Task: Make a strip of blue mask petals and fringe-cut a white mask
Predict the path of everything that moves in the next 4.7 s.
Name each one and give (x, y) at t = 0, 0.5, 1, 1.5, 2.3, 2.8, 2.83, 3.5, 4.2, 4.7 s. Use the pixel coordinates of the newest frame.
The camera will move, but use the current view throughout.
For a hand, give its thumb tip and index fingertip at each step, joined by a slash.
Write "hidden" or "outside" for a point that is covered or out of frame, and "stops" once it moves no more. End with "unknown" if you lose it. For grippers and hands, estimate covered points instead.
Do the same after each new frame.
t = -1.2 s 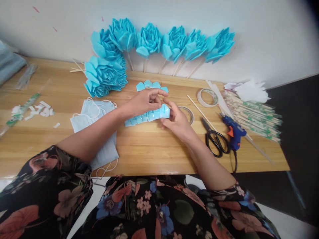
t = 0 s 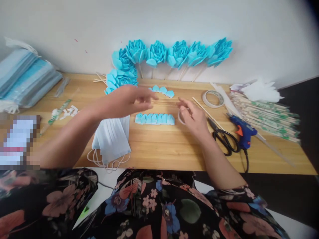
left hand: (152, 107)/(156, 103) (122, 144)/(125, 141) (122, 134)/(126, 130) (140, 112)/(134, 117) (140, 106)/(137, 106) (145, 114)/(145, 106) (144, 114)/(146, 106) (147, 112)/(150, 108) (148, 112)/(152, 109) (149, 122)/(151, 100)
right hand: (181, 107)/(177, 99) (187, 127)/(187, 114) (183, 115)/(178, 109) (169, 114)/(168, 115) (169, 104)/(164, 104) (160, 113)/(157, 108) (160, 112)/(157, 108) (154, 118)/(152, 106) (155, 117)/(151, 107) (156, 114)/(152, 104)

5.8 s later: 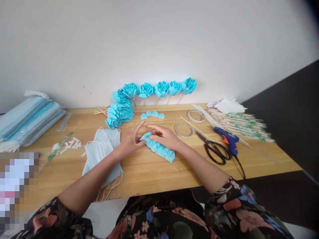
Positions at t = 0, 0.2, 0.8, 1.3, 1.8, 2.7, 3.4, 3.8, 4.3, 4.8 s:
right hand: (149, 137)/(145, 127) (150, 136)/(145, 128) (166, 124)/(158, 116) (163, 120)/(160, 111) (163, 122)/(159, 113) (162, 122)/(156, 116) (172, 114)/(178, 100) (180, 99)/(189, 87) (165, 104)/(168, 89) (148, 105)/(145, 91)

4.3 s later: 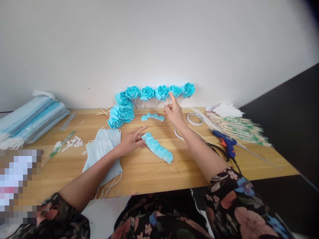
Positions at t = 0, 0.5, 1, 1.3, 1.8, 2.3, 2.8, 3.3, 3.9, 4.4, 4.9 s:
strip of blue mask petals: (158, 148) (158, 148) (158, 148) (158, 147) (158, 147) (157, 147) (157, 147) (158, 149) (157, 150) (157, 145) (152, 139)
left hand: (147, 142)/(147, 127) (146, 141)/(148, 126) (146, 142)/(148, 125) (146, 140)/(145, 120) (145, 139)/(144, 120) (146, 139)/(141, 143) (147, 139)/(143, 142) (147, 139)/(143, 141) (148, 141)/(144, 143) (147, 137)/(141, 143) (144, 134)/(140, 138)
right hand: (166, 107)/(169, 93) (149, 107)/(147, 94) (143, 111)/(137, 102) (153, 127)/(148, 123) (152, 136)/(147, 127) (152, 133)/(147, 127) (152, 136)/(147, 126) (152, 133)/(148, 125) (153, 130)/(149, 122) (152, 134)/(150, 121) (155, 132)/(151, 122)

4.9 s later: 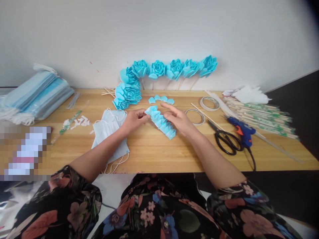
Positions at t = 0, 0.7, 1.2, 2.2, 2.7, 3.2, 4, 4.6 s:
strip of blue mask petals: (160, 122) (158, 120) (158, 116) (158, 116) (154, 110) (149, 105) (150, 104) (153, 104)
left hand: (151, 116)/(147, 121) (151, 117)/(146, 120) (153, 113)/(150, 125) (156, 119)/(153, 125) (153, 116)/(148, 122) (149, 110)/(145, 119) (148, 110)/(144, 119) (151, 114)/(152, 114)
right hand: (163, 114)/(159, 105) (163, 113)/(159, 106) (162, 116)/(159, 106) (162, 115)/(159, 105) (163, 113)/(160, 104) (164, 113)/(160, 102) (162, 118)/(160, 101) (172, 108)/(171, 110)

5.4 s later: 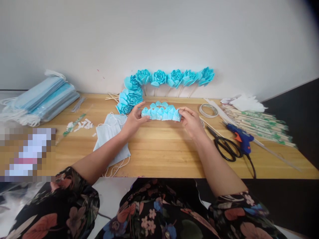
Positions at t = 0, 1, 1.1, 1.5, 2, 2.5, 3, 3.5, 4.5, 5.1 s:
strip of blue mask petals: (161, 114) (162, 121) (161, 121) (158, 119) stops
single folded blue petal: (171, 106) (171, 106) (171, 106) (170, 106) (169, 106) (171, 99) (170, 111) (169, 110) (164, 109) (165, 111)
small white tape backing piece: hidden hidden hidden hidden hidden (174, 100) (173, 113) (171, 111) (167, 111) hidden
left hand: (150, 116)/(147, 103) (152, 117)/(152, 107) (147, 111)/(148, 105) (140, 106)/(143, 104) (157, 132)/(157, 136) (168, 110)/(167, 114) (170, 112)/(164, 116) (171, 115)/(165, 117) (167, 112)/(163, 115) (169, 113)/(164, 117)
right hand: (178, 110)/(177, 112) (166, 120)/(160, 114) (166, 119)/(160, 114) (165, 105)/(159, 101) (172, 110)/(171, 110) (175, 102)/(174, 103) (172, 107)/(168, 104) (171, 112)/(168, 106) (171, 111)/(167, 113) (170, 113)/(167, 116)

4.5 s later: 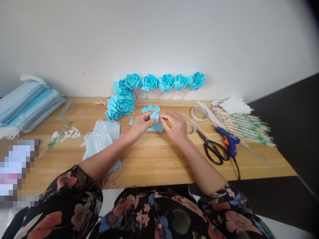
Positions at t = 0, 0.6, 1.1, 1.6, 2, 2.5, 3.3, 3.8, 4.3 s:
small white tape backing piece: (158, 119) hidden hidden hidden hidden (160, 120) (168, 140) (174, 155) (174, 155)
right hand: (162, 119)/(158, 119) (161, 120)/(158, 122) (161, 120)/(159, 123) (162, 120)/(159, 123) (161, 121)/(159, 124) (163, 119)/(161, 123) (149, 146)/(144, 150) (161, 120)/(162, 120) (161, 120)/(162, 123)

